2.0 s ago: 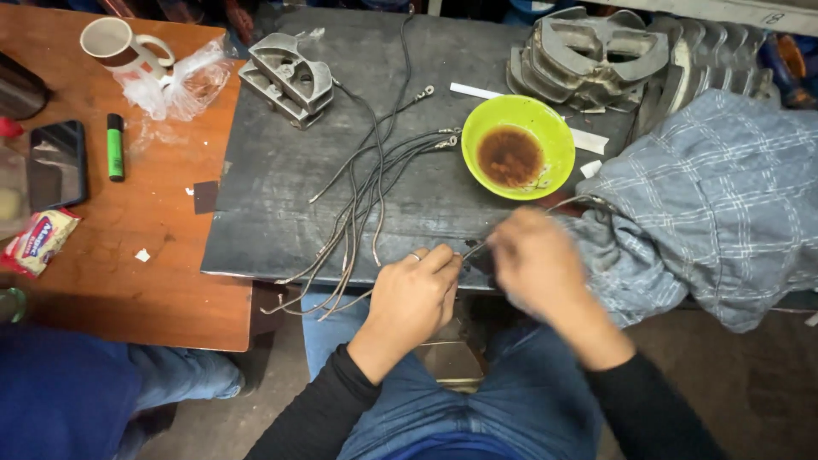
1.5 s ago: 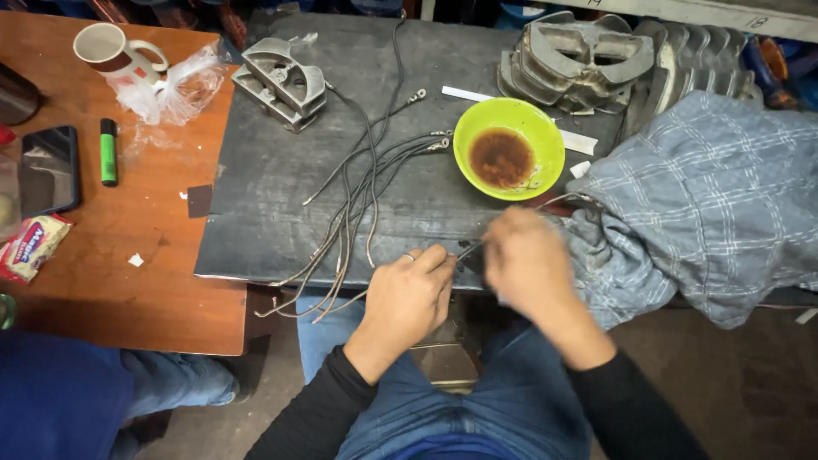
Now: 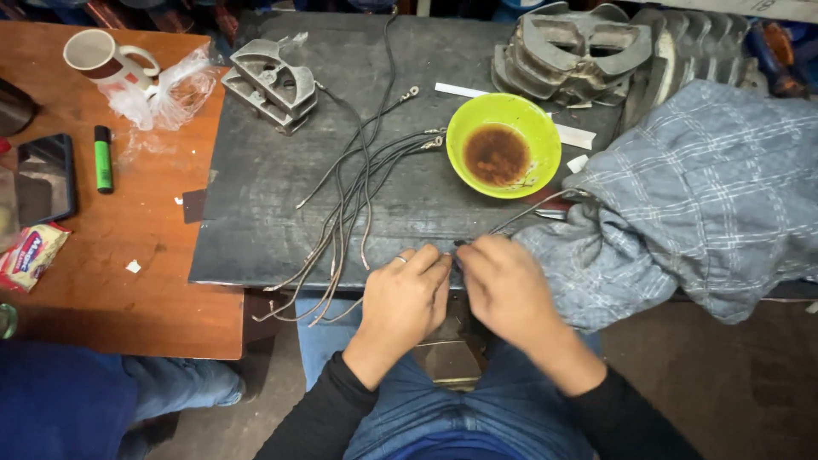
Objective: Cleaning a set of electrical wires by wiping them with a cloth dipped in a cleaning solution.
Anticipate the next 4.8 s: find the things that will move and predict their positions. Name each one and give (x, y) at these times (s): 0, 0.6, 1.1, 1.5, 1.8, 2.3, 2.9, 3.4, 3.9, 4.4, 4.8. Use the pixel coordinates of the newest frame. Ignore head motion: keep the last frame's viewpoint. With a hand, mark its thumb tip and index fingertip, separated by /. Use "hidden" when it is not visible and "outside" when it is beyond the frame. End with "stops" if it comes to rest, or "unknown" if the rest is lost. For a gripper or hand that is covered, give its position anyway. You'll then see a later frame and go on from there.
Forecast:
gray wire with ring terminal: (452, 258) (461, 264) (467, 285) (522, 283) (526, 281) (525, 268) (453, 314) (443, 282) (440, 272) (431, 275) (407, 278)
blue-gray plaid cloth: (697, 199) (731, 197) (708, 201) (719, 206) (718, 206) (742, 205) (704, 197) (684, 196) (683, 199) (688, 197) (680, 191)
left hand: (442, 272)/(451, 264) (456, 272)/(463, 258) (455, 309)/(472, 296) (496, 315)/(514, 307) (503, 307)/(531, 315) (509, 291)/(521, 304) (442, 322)/(451, 346) (424, 313)/(435, 283) (462, 294)/(431, 291) (450, 270)/(430, 283) (445, 283)/(441, 281)
right hand: (466, 267)/(458, 258) (622, 264)/(622, 250) (626, 279)/(628, 269) (591, 295)/(591, 282) (580, 295)/(580, 285) (593, 286)/(596, 270) (540, 259)/(537, 248) (510, 243)/(505, 237) (512, 245)/(513, 251) (517, 239)/(507, 229) (520, 266)/(517, 255)

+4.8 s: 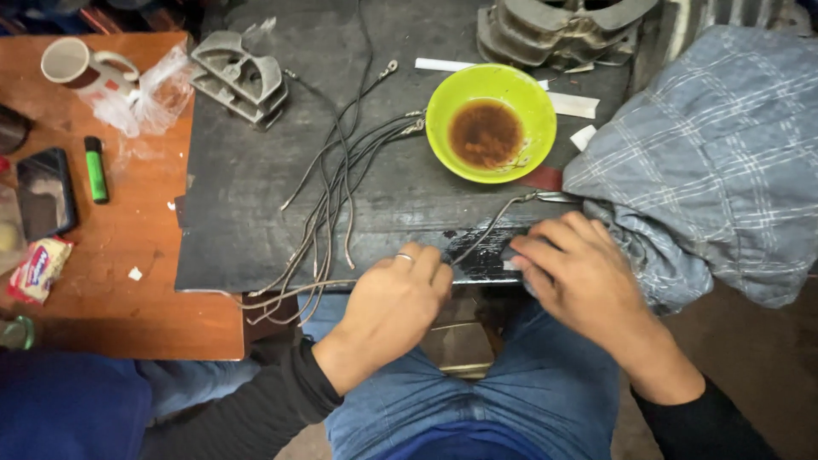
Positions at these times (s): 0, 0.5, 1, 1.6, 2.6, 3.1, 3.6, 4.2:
gray wire with ring terminal: (396, 279) (370, 287) (369, 300) (373, 295) (373, 303) stops
blue-gray plaid cloth: (698, 169) (688, 171) (695, 173) (709, 169) (728, 174) (735, 176) stops
left hand: (436, 282)/(433, 280) (444, 297)/(446, 296) (454, 301)/(455, 278) (445, 291)/(445, 293) (448, 299)/(447, 302) (445, 300)/(444, 303) (448, 301)/(447, 303) (439, 300)/(439, 303)
right hand: (517, 261)/(513, 249) (476, 256)/(474, 257) (481, 273)/(468, 265) (506, 261)/(503, 255) (528, 243)/(506, 220) (548, 230)/(517, 200) (508, 264)/(490, 245) (529, 238)/(511, 224)

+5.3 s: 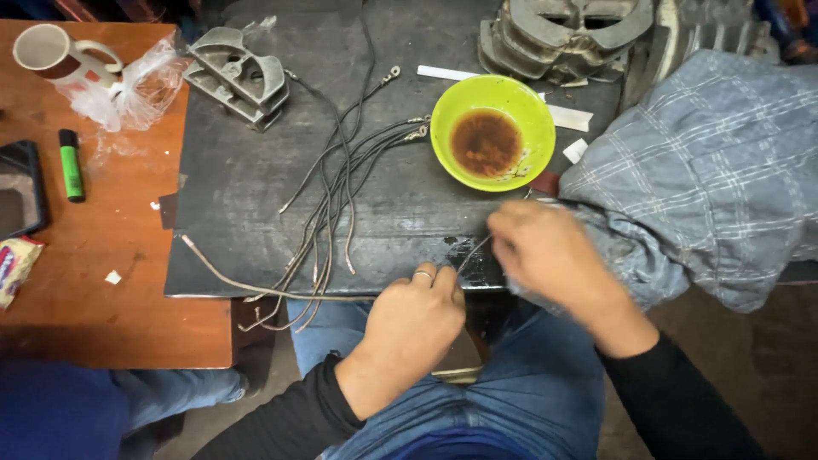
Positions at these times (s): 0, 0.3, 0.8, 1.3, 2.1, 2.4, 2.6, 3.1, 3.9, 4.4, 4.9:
blue-gray plaid cloth: (693, 181) (700, 183) (697, 187) (704, 194) (698, 192) (696, 189) (702, 188) (711, 192) (731, 198) (728, 201) (734, 205)
right hand: (499, 240)/(509, 244) (495, 243)/(506, 245) (493, 238)/(497, 237) (505, 226)/(507, 225) (496, 229)/(499, 220) (486, 248)/(484, 246) (503, 232)/(503, 231) (477, 258)/(483, 254) (476, 261)/(479, 261) (476, 255)/(481, 256) (488, 247)/(490, 250)

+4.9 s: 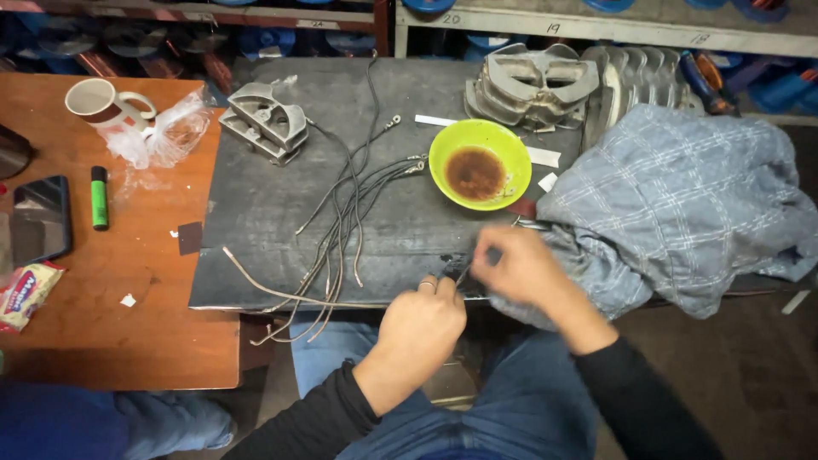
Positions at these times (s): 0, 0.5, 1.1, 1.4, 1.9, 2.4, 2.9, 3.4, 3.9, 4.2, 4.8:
gray wire with ring terminal: (386, 304) (395, 311) (525, 344) (527, 348) (545, 364) (555, 379) (567, 246) (552, 211) (585, 208) (595, 215) (468, 318)
blue-gray plaid cloth: (670, 211) (681, 211) (721, 219) stops
left hand: (440, 312)/(446, 312) (450, 296)/(440, 307) (522, 352)/(532, 354) (519, 362)/(540, 349) (521, 382)/(545, 370) (519, 409)/(545, 407) (507, 375)/(536, 349) (521, 403)/(539, 341) (502, 413)/(521, 394) (502, 446)/(525, 439) (463, 326)/(467, 344)
right hand: (480, 261)/(482, 263) (552, 245)/(551, 236) (570, 289)/(554, 275) (606, 258)/(585, 258) (611, 231)/(590, 233) (622, 279)/(623, 272) (659, 114)/(643, 135) (648, 19)/(608, 34) (675, 26)/(667, 38) (693, 36)/(671, 64) (547, 208)/(537, 219)

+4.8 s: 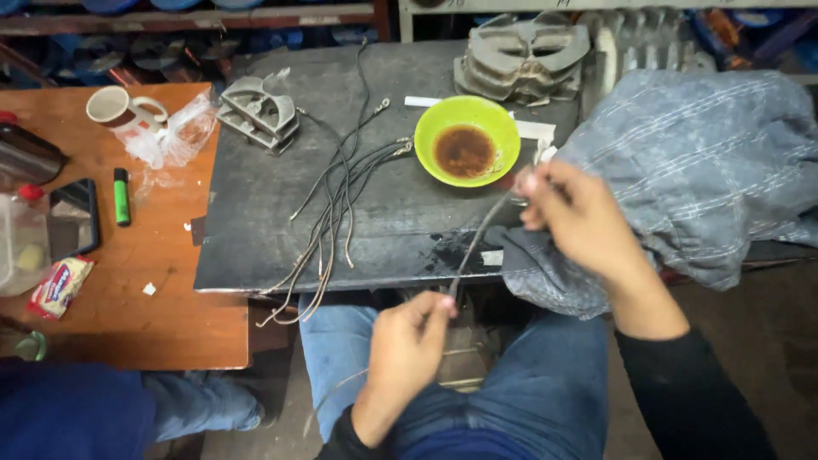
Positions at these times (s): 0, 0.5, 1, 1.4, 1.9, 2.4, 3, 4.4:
gray wire with ring terminal: (451, 294) (446, 289) (462, 277) (447, 277) (447, 281) (447, 281) (452, 281) (458, 279)
blue-gray plaid cloth: (677, 181) (648, 174) (633, 170) (632, 171) (633, 172) (635, 169) (652, 175) (639, 169)
left hand: (446, 302)/(453, 321) (442, 290)/(445, 322) (457, 280)/(475, 295) (445, 285)/(446, 295) (453, 285)/(445, 303) (455, 286)/(447, 303) (457, 285)/(449, 303) (460, 282)/(451, 296)
right hand: (528, 180)/(520, 193) (543, 224)/(541, 216) (471, 252)/(471, 251) (486, 240)/(487, 229) (485, 274)/(469, 262) (470, 280)/(459, 266) (496, 261)/(493, 254) (482, 256)/(471, 249)

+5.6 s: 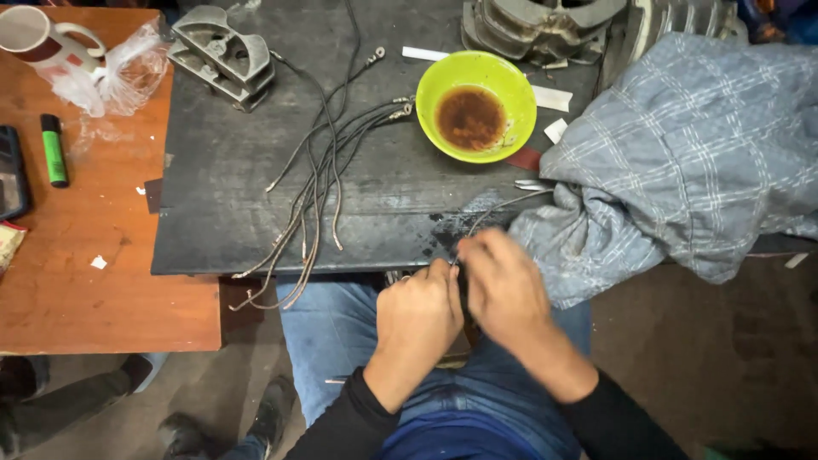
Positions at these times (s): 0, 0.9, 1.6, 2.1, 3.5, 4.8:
gray wire with ring terminal: (451, 271) (451, 270) (451, 271) (444, 269) (425, 281) (429, 279)
blue-gray plaid cloth: (675, 164) (678, 161) (682, 162) (680, 162) (656, 159) (671, 159)
right hand: (468, 258)/(458, 252) (483, 226)/(479, 221) (490, 226)/(483, 223) (509, 229)/(506, 223) (471, 236)/(463, 229) (476, 232)/(470, 227)

